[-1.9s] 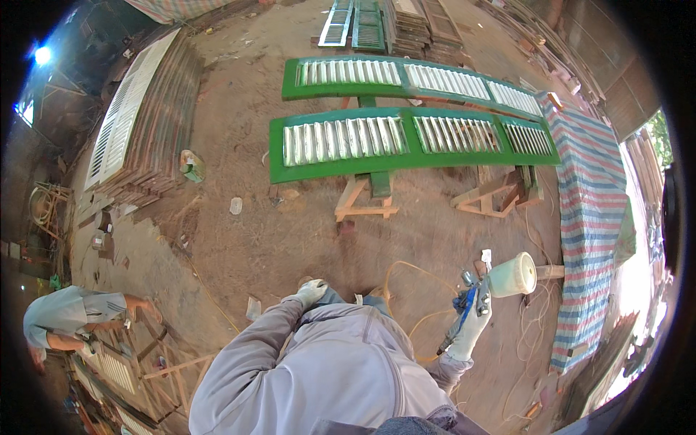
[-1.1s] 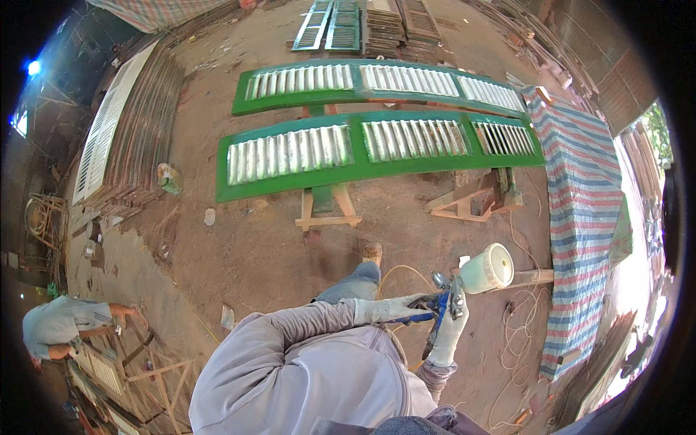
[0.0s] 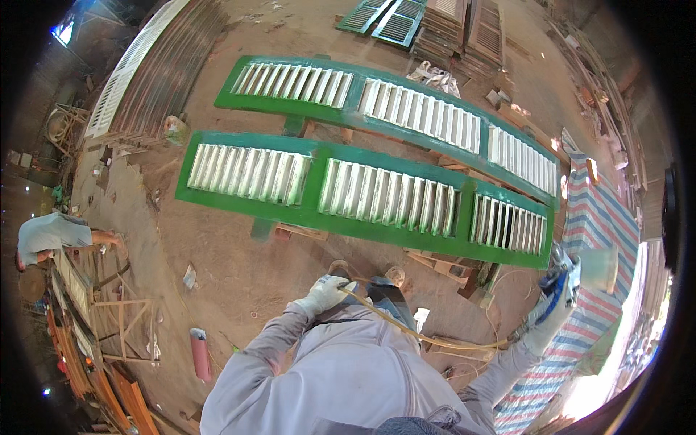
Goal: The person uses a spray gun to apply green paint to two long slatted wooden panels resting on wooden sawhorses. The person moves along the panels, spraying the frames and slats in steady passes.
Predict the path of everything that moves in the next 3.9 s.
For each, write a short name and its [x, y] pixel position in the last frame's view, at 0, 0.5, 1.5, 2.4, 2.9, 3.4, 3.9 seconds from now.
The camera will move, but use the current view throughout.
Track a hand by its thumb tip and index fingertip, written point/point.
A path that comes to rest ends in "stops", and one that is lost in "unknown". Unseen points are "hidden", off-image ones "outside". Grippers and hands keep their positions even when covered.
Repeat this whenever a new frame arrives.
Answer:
spray gun with plastic paint cup: [572, 272] [486, 175] [493, 178] [432, 132] [508, 183] [480, 170] [469, 178]
yellow air hose: [422, 338] [420, 302] [391, 290] [370, 277] [399, 291] [397, 297] [389, 296]
left hand: [354, 287]/[348, 287] [325, 299]/[314, 305] [310, 271]/[299, 273] [293, 268]/[287, 270] [323, 275]/[318, 267] [320, 274]/[317, 268] [314, 272]/[310, 268]
right hand: [564, 275]/[567, 263] [470, 183]/[471, 172] [474, 177]/[483, 177] [413, 133]/[418, 132] [494, 177]/[495, 179] [463, 172]/[471, 169] [450, 179]/[457, 173]

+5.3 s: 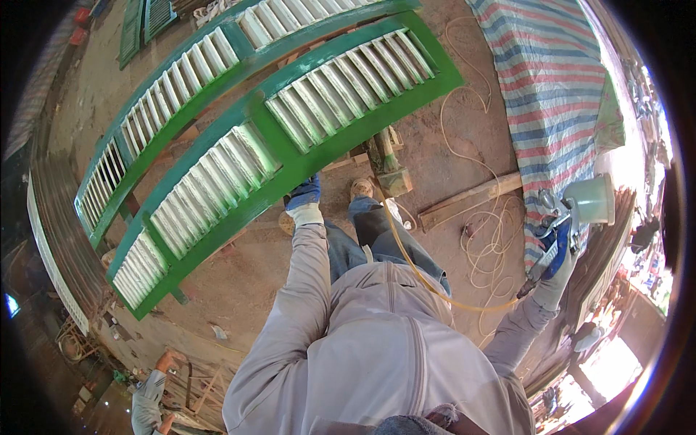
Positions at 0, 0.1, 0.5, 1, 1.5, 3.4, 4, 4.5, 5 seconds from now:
spray gun with plastic paint cup: [565, 213] [565, 200] [593, 198] [568, 226] [542, 146] [196, 162] [183, 170] [276, 119] [261, 132]
yellow air hose: [446, 299] [449, 292] [475, 297] [464, 315] [472, 274] [292, 285] [282, 288] [297, 274] [308, 269]
left hand: [280, 184]/[285, 167] [279, 186]/[284, 169] [278, 195]/[282, 180] [278, 196]/[281, 182] [283, 202]/[284, 189] [261, 333]/[268, 343] [257, 335]/[264, 345] [251, 318]/[253, 324] [254, 315]/[253, 319]
right hand: [564, 227]/[566, 209] [565, 215]/[562, 199] [592, 212]/[589, 195] [562, 233]/[559, 223] [545, 160]/[539, 144] [190, 185]/[191, 167] [176, 192]/[176, 173] [263, 134]/[268, 112] [253, 153]/[252, 132]

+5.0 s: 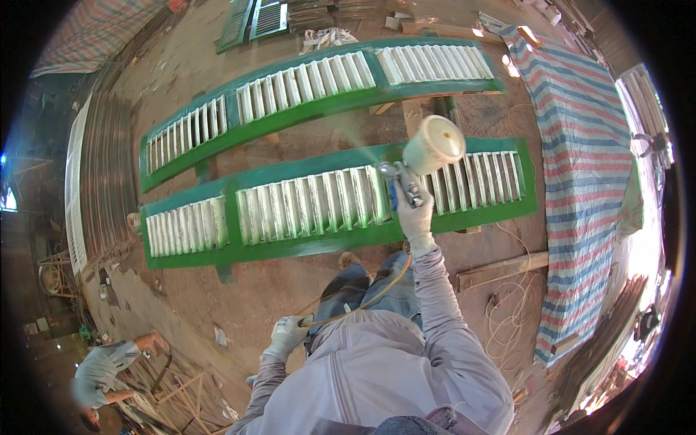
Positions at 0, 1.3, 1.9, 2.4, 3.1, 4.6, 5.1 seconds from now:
spray gun with plastic paint cup: [409, 171] [501, 161] [521, 161] [543, 164] [555, 160] [561, 110] [539, 98]
yellow air hose: [375, 297] [440, 276] [449, 273] [468, 264] [475, 253] [516, 229] [514, 236]
left hand: [308, 324]/[303, 327] [378, 294]/[362, 300] [389, 284]/[374, 288] [418, 276]/[401, 281] [427, 273]/[411, 274] [466, 256]/[456, 255] [459, 257]/[449, 256]
right hand: [397, 184]/[400, 168] [489, 167]/[492, 153] [511, 166]/[514, 154] [532, 164]/[536, 156] [545, 157]/[548, 152] [548, 107]/[549, 108] [530, 100]/[527, 101]

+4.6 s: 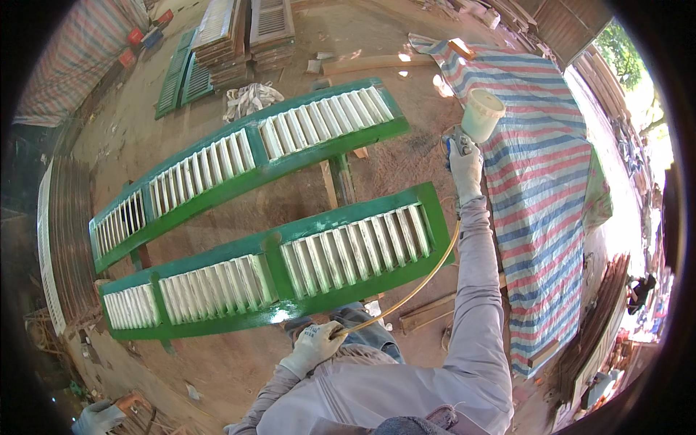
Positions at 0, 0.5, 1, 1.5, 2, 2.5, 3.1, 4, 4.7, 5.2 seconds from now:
spray gun with plastic paint cup: [468, 138] [429, 136] [419, 143] [299, 165] [395, 162] [296, 176] [266, 195] [332, 182] [361, 181] [383, 178]
yellow air hose: [411, 296] [410, 302] [399, 305] [349, 330] [363, 329] [338, 340] [319, 349] [328, 345] [350, 338] [370, 335]
left hand: [347, 334]/[340, 331] [340, 334]/[334, 331] [322, 343]/[318, 339] [285, 362]/[285, 358] [286, 361]/[285, 355] [271, 368]/[272, 364] [259, 374]/[260, 369] [262, 369]/[263, 364] [278, 366]/[277, 360] [295, 363]/[292, 355]
right hand: [448, 141]/[453, 140] [416, 144]/[415, 144] [402, 150]/[404, 143] [290, 180]/[293, 180] [375, 171]/[378, 170] [288, 191]/[291, 190] [254, 211]/[261, 206] [313, 191]/[316, 187] [341, 186]/[344, 183] [367, 185]/[366, 183]

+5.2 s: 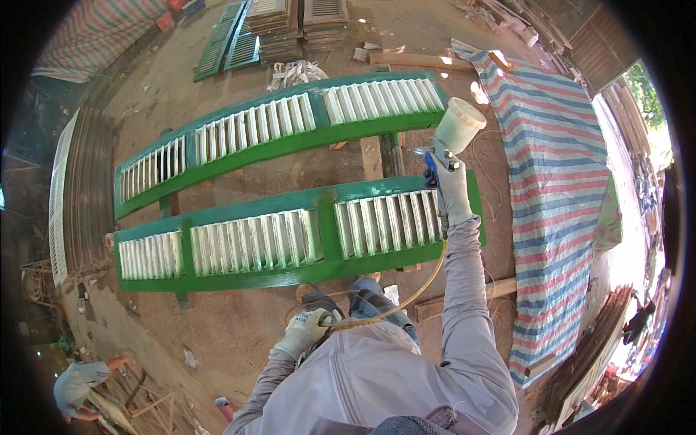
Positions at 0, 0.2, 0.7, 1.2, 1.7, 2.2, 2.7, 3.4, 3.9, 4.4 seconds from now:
spray gun with plastic paint cup: [446, 151] [470, 152] [501, 154] [516, 161] [505, 184] [505, 182] [470, 175] [397, 221] [279, 166] [206, 130]
yellow air hose: [410, 301] [419, 296] [437, 284] [445, 279] [428, 284] [434, 285] [437, 297] [368, 343] [357, 313] [274, 259]
left hand: [331, 324]/[328, 317] [342, 322]/[337, 315] [361, 310]/[357, 305] [373, 309]/[369, 303] [367, 306]/[361, 300] [367, 307]/[361, 301] [361, 318]/[356, 315] [302, 361]/[295, 356] [299, 356]/[298, 346] [241, 311]/[257, 307]
right hand: [432, 154]/[430, 153] [453, 153]/[452, 150] [483, 152]/[485, 154] [502, 156]/[500, 160] [493, 180]/[492, 178] [495, 178]/[496, 172] [462, 185]/[460, 172] [381, 232]/[378, 224] [279, 191]/[267, 171] [204, 151]/[213, 136]

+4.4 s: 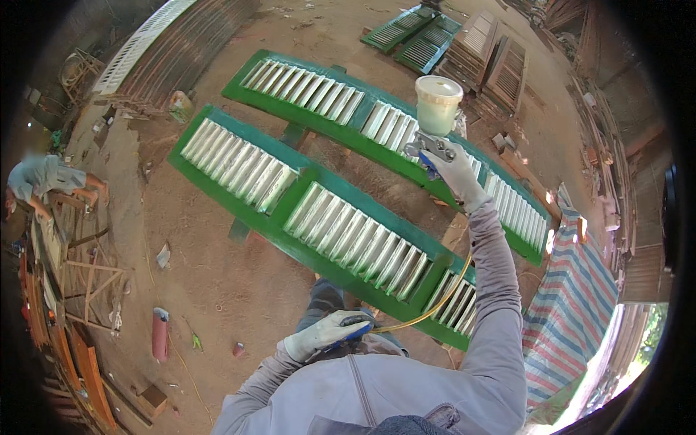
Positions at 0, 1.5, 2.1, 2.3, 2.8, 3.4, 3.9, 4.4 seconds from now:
spray gun with plastic paint cup: [435, 136] [420, 109] [531, 150] [545, 197] [554, 196] [545, 211] [556, 218] [561, 336]
yellow air hose: [438, 306] [434, 260] [478, 301] [506, 332] [524, 316] [526, 333] [527, 334] [489, 411]
left hand: [370, 325]/[375, 325] [365, 284]/[373, 290] [400, 320]/[406, 322] [441, 346]/[444, 345] [486, 347]/[483, 350] [489, 353]/[482, 350] [488, 354]/[483, 350] [459, 398]/[459, 389]
right hand: [423, 153]/[429, 143] [412, 122]/[418, 112] [518, 158]/[518, 151] [536, 204]/[540, 195] [543, 203]/[545, 192] [540, 224]/[542, 215] [550, 228]/[552, 216] [551, 346]/[554, 330]

